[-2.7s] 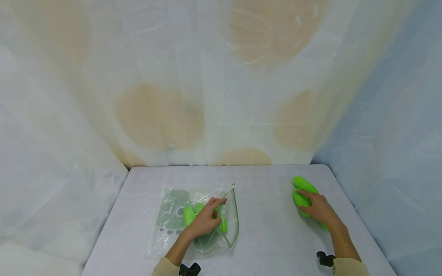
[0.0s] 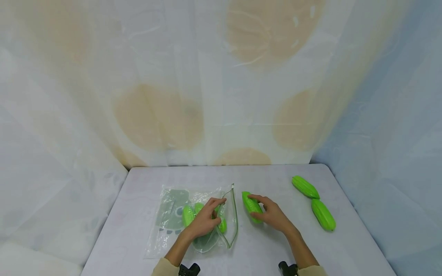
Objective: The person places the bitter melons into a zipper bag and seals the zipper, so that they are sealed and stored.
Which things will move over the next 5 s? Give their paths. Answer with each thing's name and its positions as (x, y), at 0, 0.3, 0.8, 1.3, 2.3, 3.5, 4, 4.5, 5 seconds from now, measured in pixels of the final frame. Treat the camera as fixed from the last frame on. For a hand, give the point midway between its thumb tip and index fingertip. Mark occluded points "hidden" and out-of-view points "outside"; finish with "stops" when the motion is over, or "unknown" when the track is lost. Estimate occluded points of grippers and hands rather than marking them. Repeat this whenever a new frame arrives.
green bitter melon: (252, 207) (248, 208) (240, 210) (237, 212) (232, 217) (227, 222) stops
right hand: (250, 204) (246, 206) (239, 209) (235, 210) (231, 214) (229, 215) (230, 221) stops

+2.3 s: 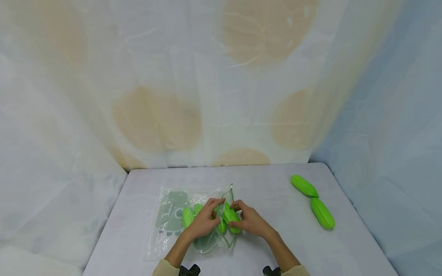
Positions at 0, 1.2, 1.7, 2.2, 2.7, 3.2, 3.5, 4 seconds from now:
green bitter melon: (231, 218) (226, 223) (225, 224) (225, 224) (224, 222) (223, 221) (208, 201) (207, 201)
green bitter melon: (188, 217) (183, 219) (181, 220) (181, 220) (181, 220) (180, 221) (177, 223) (176, 224)
right hand: (230, 215) (229, 216) (229, 222) (230, 226) (230, 223) (227, 218) stops

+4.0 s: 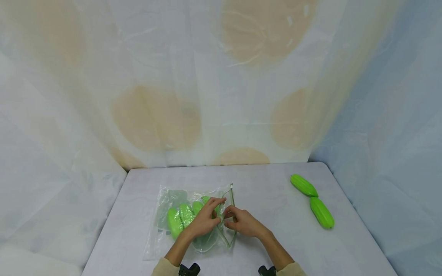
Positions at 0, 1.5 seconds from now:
right hand: (224, 218) (239, 213)

